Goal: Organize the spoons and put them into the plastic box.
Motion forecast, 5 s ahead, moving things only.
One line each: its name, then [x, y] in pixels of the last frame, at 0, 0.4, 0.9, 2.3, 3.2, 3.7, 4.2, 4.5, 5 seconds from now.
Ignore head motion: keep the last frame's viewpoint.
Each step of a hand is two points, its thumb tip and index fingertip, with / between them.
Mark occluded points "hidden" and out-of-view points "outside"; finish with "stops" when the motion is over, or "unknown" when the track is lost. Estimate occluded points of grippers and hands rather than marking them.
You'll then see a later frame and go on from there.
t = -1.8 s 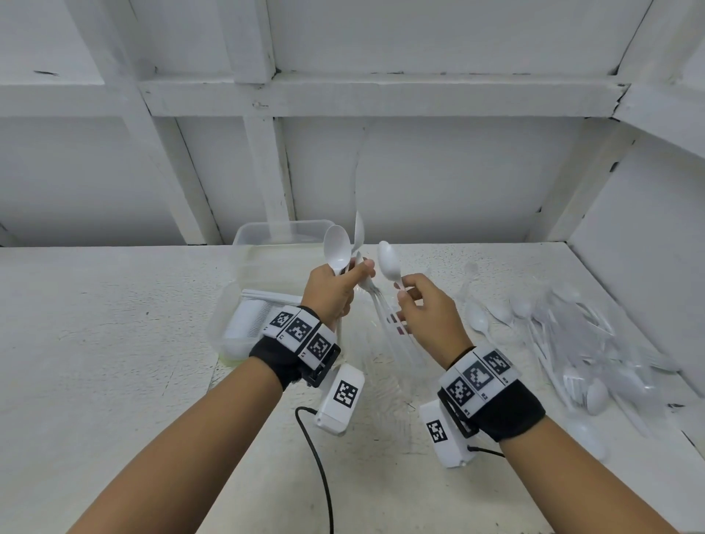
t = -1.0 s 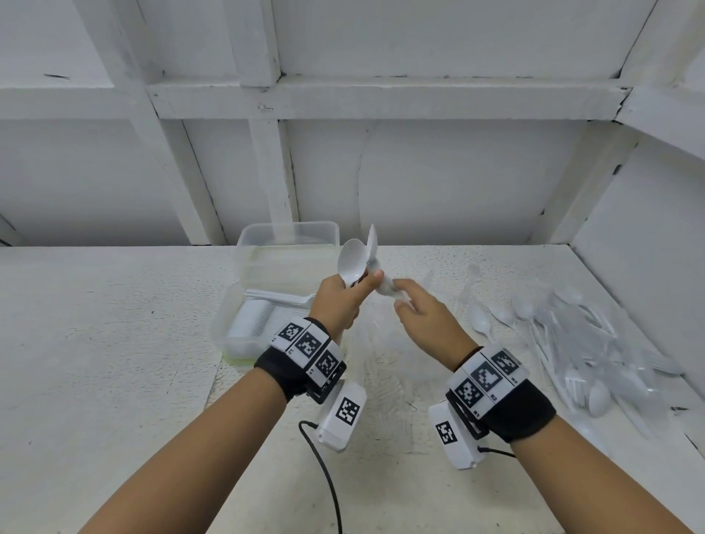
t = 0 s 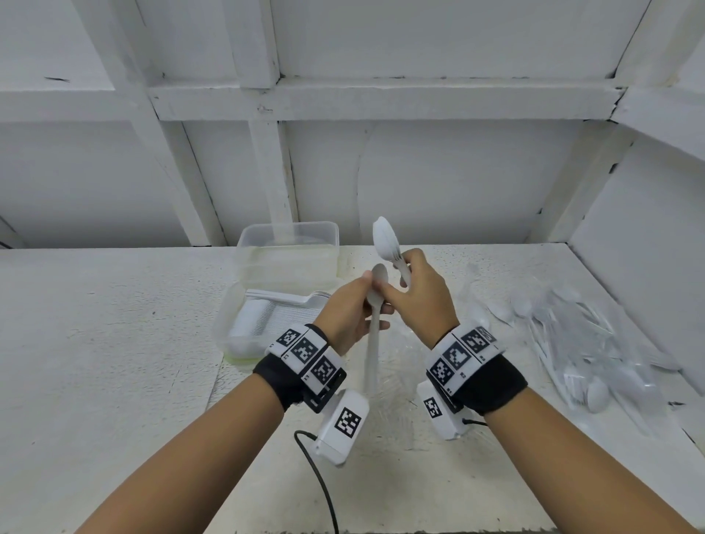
bunch of white plastic spoons: [376, 308] [374, 286] [368, 316] [314, 304] [313, 304] [286, 302] stops
left hand: [369, 269]/[395, 282] [360, 262]/[382, 269] [358, 258]/[371, 263] [292, 299]/[300, 294] [288, 299]/[294, 291] [444, 299]/[443, 302] [485, 321]/[462, 301] [462, 298]/[455, 295] [436, 262]/[440, 266]
right hand: [374, 270]/[394, 269] [385, 291]/[378, 270] [376, 302]/[367, 290] [338, 307]/[344, 286] [337, 306]/[344, 289] [459, 311]/[454, 308] [529, 322]/[521, 322] [519, 291]/[509, 290] [484, 291]/[482, 304]

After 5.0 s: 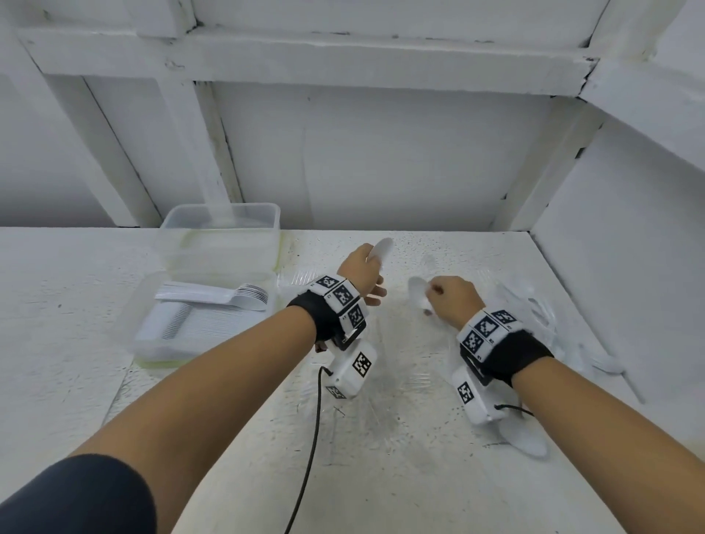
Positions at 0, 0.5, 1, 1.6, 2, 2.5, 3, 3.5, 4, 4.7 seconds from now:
stack of white plastic spoons: [378, 254] [437, 278] [382, 270] [405, 272] [420, 279] [414, 293] [388, 278] [348, 237] [364, 256] [372, 279]
handful of white plastic spoons: [422, 293] [489, 270] [452, 279] [458, 254] [509, 272] [506, 280] [487, 327] [452, 363] [488, 275] [476, 293]
white plastic spoon: [520, 434] [520, 434] [520, 434] [520, 434] [520, 434] [520, 434] [520, 434] [471, 376] [417, 313] [429, 351]
left hand: [376, 255]/[383, 259] [428, 291]/[427, 299] [375, 283]/[377, 288] [400, 286]/[399, 291] [413, 295]/[425, 266] [393, 313]/[388, 308] [377, 271]/[377, 262] [345, 239]/[348, 234] [363, 248]/[365, 231] [383, 304]/[375, 278]
right hand: [431, 286]/[427, 301] [480, 280]/[488, 285] [455, 292]/[464, 296] [466, 249]/[463, 242] [508, 262]/[505, 251] [497, 270]/[490, 275] [472, 331]/[480, 337] [453, 379]/[458, 380] [467, 260]/[453, 277] [458, 287]/[451, 294]

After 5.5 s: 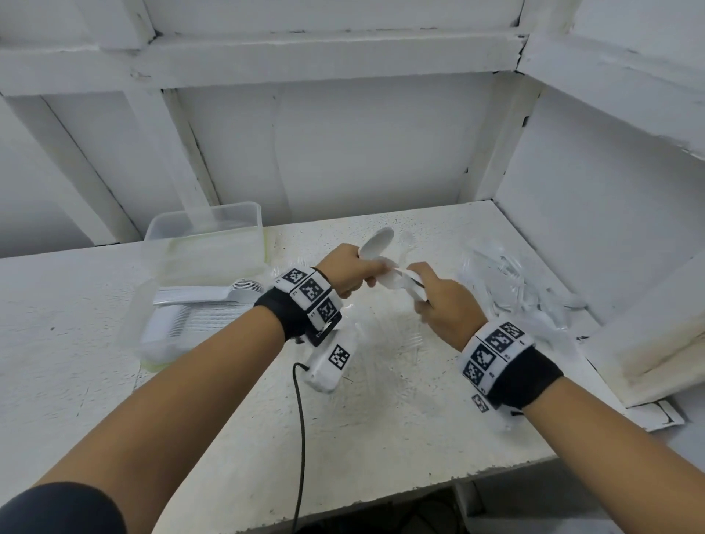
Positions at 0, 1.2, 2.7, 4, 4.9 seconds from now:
stack of white plastic spoons: [376, 248] hidden [417, 287] [307, 270] [305, 303]
handful of white plastic spoons: [405, 282] [494, 295] [457, 261] [358, 249] [330, 252]
left hand: [391, 265]/[376, 281] [427, 286]/[423, 285] [414, 302]/[401, 307] [295, 232]/[326, 275] [302, 245]/[325, 279]
right hand: [416, 288]/[407, 273] [483, 311]/[497, 298] [445, 272]/[443, 275] [350, 251]/[350, 260] [312, 260]/[326, 247]

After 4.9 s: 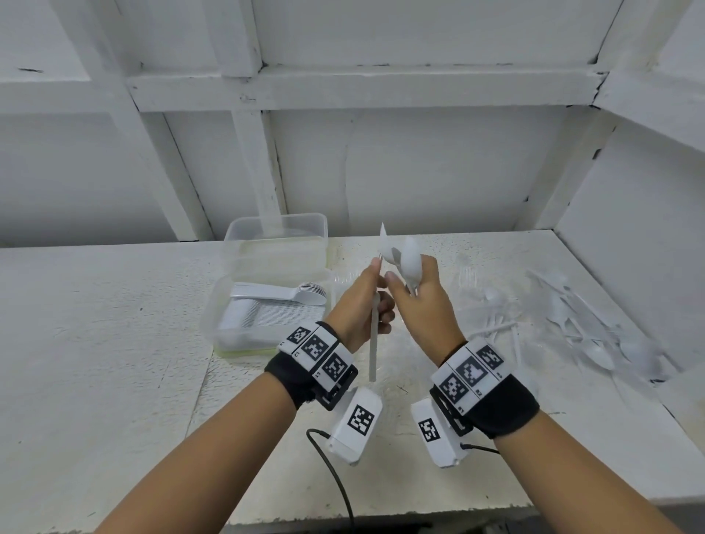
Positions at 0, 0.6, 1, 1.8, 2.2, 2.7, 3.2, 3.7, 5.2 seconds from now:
stack of white plastic spoons: [376, 308] [357, 298] [356, 295] [362, 296] [359, 298] [365, 301] [362, 306] [367, 321] [295, 300]
handful of white plastic spoons: [405, 262] [414, 281] [399, 263] [385, 259] [390, 250] hidden hidden hidden hidden
left hand: [379, 254]/[396, 288] [360, 253]/[370, 272] [355, 246]/[379, 267] [372, 268]/[381, 280] [365, 262]/[380, 287] [372, 264]/[382, 281] [373, 273]/[379, 287] [400, 320]/[394, 312] [270, 298]/[277, 296]
right hand: [389, 268]/[400, 258] [405, 285]/[400, 279] [381, 269]/[384, 275] [381, 266]/[390, 261] [384, 260]/[372, 266] [377, 269]/[370, 267] [388, 270]/[375, 248] [389, 283]/[377, 277] [319, 303]/[332, 279]

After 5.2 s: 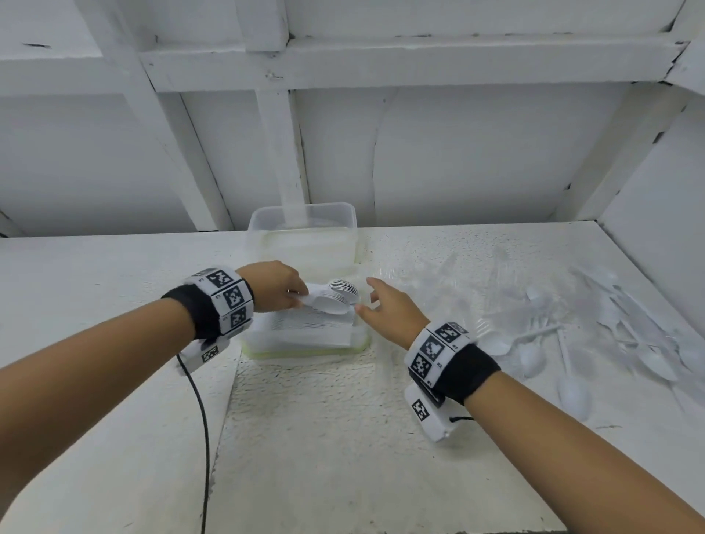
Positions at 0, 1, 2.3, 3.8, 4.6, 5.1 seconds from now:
stack of white plastic spoons: [326, 298] [331, 296] [295, 292] stops
small bunch of white plastic spoons: hidden hidden hidden [454, 270] [530, 331] [524, 322]
handful of white plastic spoons: hidden hidden [573, 390] [521, 356] [579, 292] [575, 301]
left hand: [301, 297]/[307, 294] [308, 301]/[305, 293] [543, 368]/[529, 339] [472, 267]/[458, 256] [518, 339]/[513, 330] [517, 331]/[504, 314]
right hand: [354, 303]/[365, 277] [354, 305]/[365, 277] [577, 391]/[549, 370] [542, 367]/[523, 355] [575, 306]/[579, 312] [570, 313]/[567, 318]

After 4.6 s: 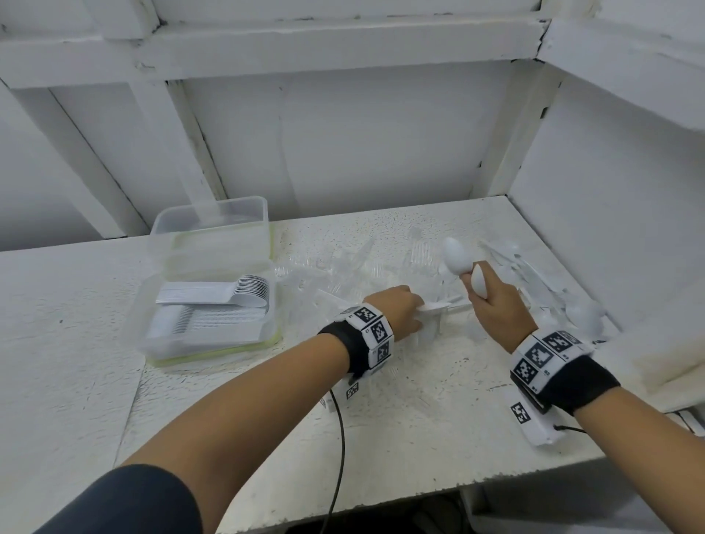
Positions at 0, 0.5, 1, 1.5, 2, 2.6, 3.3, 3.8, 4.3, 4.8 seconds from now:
small bunch of white plastic spoons: [432, 306] [424, 298] [341, 247] [342, 237] [443, 316] [426, 293] [447, 332] [328, 243] [259, 250] [249, 251]
handful of white plastic spoons: [465, 264] [464, 273] [414, 320] [431, 276] [486, 255] [464, 256] [468, 262] [381, 259] [321, 263] [308, 271]
left hand: [420, 315]/[419, 306] [417, 307]/[408, 292] [341, 253]/[335, 256] [350, 232]/[355, 236] [442, 340]/[422, 310] [409, 307]/[405, 298] [429, 332]/[431, 331] [346, 266]/[345, 261] [293, 257]/[289, 267] [289, 257]/[275, 273]
right hand: [463, 278]/[467, 283] [460, 285]/[459, 290] [429, 309]/[429, 319] [434, 290]/[431, 297] [481, 278]/[474, 288] [462, 275]/[455, 285] [464, 280]/[457, 288] [382, 271]/[372, 271] [311, 285]/[306, 300] [297, 278]/[292, 288]

